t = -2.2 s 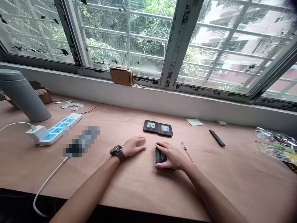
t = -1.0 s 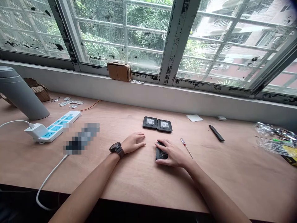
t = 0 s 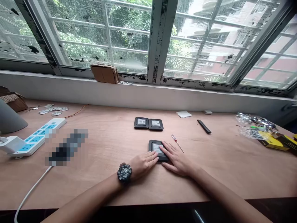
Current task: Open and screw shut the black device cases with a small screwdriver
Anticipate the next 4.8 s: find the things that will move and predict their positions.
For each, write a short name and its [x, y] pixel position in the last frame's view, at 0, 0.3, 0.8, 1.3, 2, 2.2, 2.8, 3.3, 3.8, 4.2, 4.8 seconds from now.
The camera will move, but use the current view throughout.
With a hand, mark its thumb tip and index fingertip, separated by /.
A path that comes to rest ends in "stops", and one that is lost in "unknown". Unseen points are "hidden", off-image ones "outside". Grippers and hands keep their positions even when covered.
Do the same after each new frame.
black device case with label: [158, 150] [158, 150] [159, 151] [155, 151] [121, 123] [127, 122] [132, 122] stops
black case base with circuit board: [156, 126] [156, 126] [156, 126] [156, 126] [156, 126] [156, 126] [156, 126] [162, 131] [160, 150] [160, 156] [162, 156]
black case lid with label: [156, 123] [156, 123] [156, 123] [156, 123] [156, 123] [156, 123] [156, 123] [162, 129] [160, 147] [160, 152] [161, 153]
small red-handled screwdriver: [177, 142] [177, 142] [177, 142] [175, 138] [177, 136] [176, 136] [175, 136] [179, 130] [174, 133] [175, 132] [174, 139]
left hand: [153, 163]/[159, 160] [154, 162]/[160, 161] [155, 163]/[159, 162] [154, 164]/[158, 156] [118, 130]/[122, 125] [122, 128]/[127, 123] [135, 127]/[138, 124] [160, 137]/[161, 133] [157, 160]/[159, 154] [146, 147]/[152, 145] [158, 161]/[158, 144]
right hand: [164, 165]/[160, 146] [165, 165]/[160, 147] [169, 148]/[163, 141] [174, 137]/[176, 139] [174, 136]/[176, 138] [174, 136]/[176, 138] [173, 136]/[174, 138] [177, 132]/[179, 134] [174, 134]/[175, 135] [173, 133]/[173, 133] [176, 135]/[171, 133]

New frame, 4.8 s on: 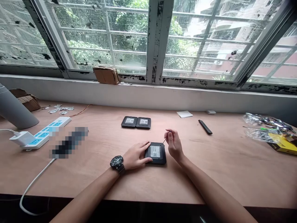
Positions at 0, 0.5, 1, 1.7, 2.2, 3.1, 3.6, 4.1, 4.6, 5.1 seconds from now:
black case base with circuit board: [156, 155] [155, 156] [156, 155] [156, 155] [156, 155] [156, 156] [156, 156] [156, 156] [148, 150] [140, 147]
black case lid with label: [155, 152] [155, 152] [156, 151] [156, 151] [156, 151] [156, 152] [156, 152] [156, 151] [160, 144] [164, 148]
small red-handled screwdriver: [166, 138] [162, 139] [157, 138] [148, 138] [170, 131] [178, 138] stops
left hand: [151, 160]/[153, 143] [148, 170]/[149, 141] [144, 166]/[146, 142] [141, 157]/[141, 142] [142, 153]/[142, 142] [154, 169]/[152, 139] [155, 168]/[151, 138] [154, 167]/[150, 136] [152, 162]/[145, 135] [136, 157]/[132, 137]
right hand: [169, 134]/[166, 132] [165, 133]/[159, 130] [164, 130]/[160, 130] [151, 131]/[147, 130] [169, 134]/[167, 132] [157, 147]/[162, 145] [152, 146]/[160, 144] [151, 144]/[160, 145] [158, 138]/[163, 138] [172, 145]/[171, 147]

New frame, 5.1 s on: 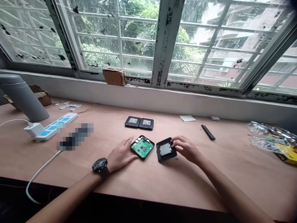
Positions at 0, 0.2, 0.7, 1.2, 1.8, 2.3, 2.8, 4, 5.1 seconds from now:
black case base with circuit board: [142, 147] [144, 146] [145, 141] [151, 147] [151, 147] [151, 147] [151, 147] [151, 147] [154, 147]
black case lid with label: [166, 149] [166, 152] [164, 149] [162, 149] [161, 149] [172, 146] [163, 142] [156, 150] [156, 147]
left hand: [137, 155]/[135, 136] [140, 157]/[142, 131] [143, 158]/[145, 132] [135, 138]/[136, 131] [135, 139]/[137, 132] [143, 145]/[145, 138] [139, 138]/[143, 136] [137, 137]/[140, 136] [151, 159]/[157, 158]
right hand: [174, 146]/[173, 149] [177, 150]/[173, 151] [176, 150]/[169, 149] [172, 155]/[170, 137] [170, 164]/[169, 138] [176, 151]/[179, 132] [158, 153]/[156, 132] [159, 166]/[155, 139] [158, 162]/[156, 143]

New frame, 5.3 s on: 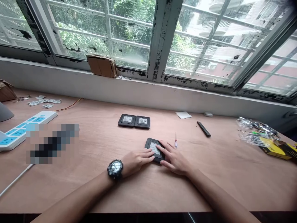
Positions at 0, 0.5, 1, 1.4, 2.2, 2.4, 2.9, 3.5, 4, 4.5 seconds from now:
small red-handled screwdriver: [176, 140] [179, 139] [177, 138] [175, 134] [163, 139] [161, 140] [163, 141] [142, 141] [158, 132] [174, 137]
left hand: [146, 159]/[155, 158] [149, 153]/[149, 140] [154, 157]/[154, 140] [151, 163]/[154, 143] [146, 159]/[149, 142] [146, 160]/[149, 142] [141, 167]/[146, 142] [138, 159]/[139, 146] [134, 146]/[131, 147] [139, 159]/[152, 151]
right hand: [161, 161]/[157, 146] [176, 143]/[176, 137] [181, 139]/[180, 140] [178, 123]/[177, 125] [168, 133]/[166, 135] [167, 134]/[161, 133] [170, 133]/[165, 135] [156, 132]/[153, 135] [166, 127]/[169, 128] [170, 138]/[171, 138]

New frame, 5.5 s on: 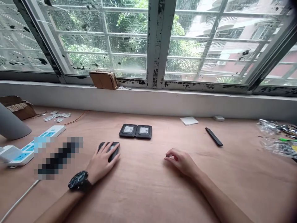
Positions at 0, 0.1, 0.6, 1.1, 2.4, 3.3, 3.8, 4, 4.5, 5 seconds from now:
black device case with label: [128, 131] [128, 131] [128, 131] [138, 135] [123, 134] stops
black case base with circuit board: [109, 152] [106, 145] [116, 129] [123, 133] hidden hidden hidden hidden hidden hidden
black case lid with label: [109, 149] [106, 142] [116, 127] [123, 130] hidden hidden hidden hidden hidden hidden
black case base with circuit board: [144, 133] [144, 133] [144, 133] [144, 133] [158, 150] [158, 175] [157, 179] [159, 180] stops
black case lid with label: [144, 131] [144, 131] [144, 131] [144, 131] [159, 146] [158, 171] [157, 175] [159, 176] stops
small red-handled screwdriver: [168, 157] [167, 158] [168, 157] [166, 159] [175, 150] [174, 150] [176, 146] [175, 155] [167, 162] [165, 164]
left hand: [118, 155]/[120, 144] [114, 146]/[116, 137] [126, 127]/[124, 123] [134, 131]/[132, 127] [158, 158]/[160, 148] [156, 193]/[152, 158] [141, 167]/[143, 151] [148, 197]/[154, 160] [150, 201]/[155, 161] [148, 198]/[152, 159]
right hand: [167, 158]/[167, 158] [166, 159]/[167, 158] [167, 158]/[168, 158] [165, 160]/[166, 159] [174, 150]/[174, 149] [172, 150]/[173, 149] [175, 147]/[176, 146] [180, 147]/[178, 146] [171, 156]/[168, 156] [167, 155]/[164, 155]

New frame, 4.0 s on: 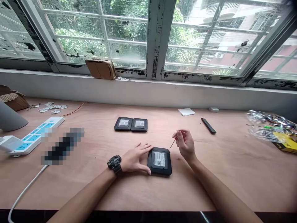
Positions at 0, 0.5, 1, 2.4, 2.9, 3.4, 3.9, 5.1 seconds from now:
black case base with circuit board: [160, 163] [161, 163] [161, 163] [160, 163] [160, 163] [160, 164] [161, 166] [138, 156]
black case lid with label: [160, 159] [161, 159] [161, 159] [161, 159] [161, 158] [161, 160] [161, 161] [168, 155]
small red-handled screwdriver: [174, 140] [168, 146] [168, 146] [176, 140] [186, 144] stops
left hand: [151, 176]/[154, 146] [152, 179]/[156, 147] [151, 177]/[153, 146] [152, 183]/[156, 146] [156, 183]/[156, 145] [155, 178]/[155, 143] [155, 180]/[154, 142] [138, 170]/[134, 142]
right hand: [179, 133]/[177, 133] [171, 141]/[168, 141] [168, 140]/[164, 141] [176, 142]/[173, 140] [164, 155]/[165, 149] [155, 152]/[164, 149] [155, 153]/[165, 153] [181, 157]/[179, 160]

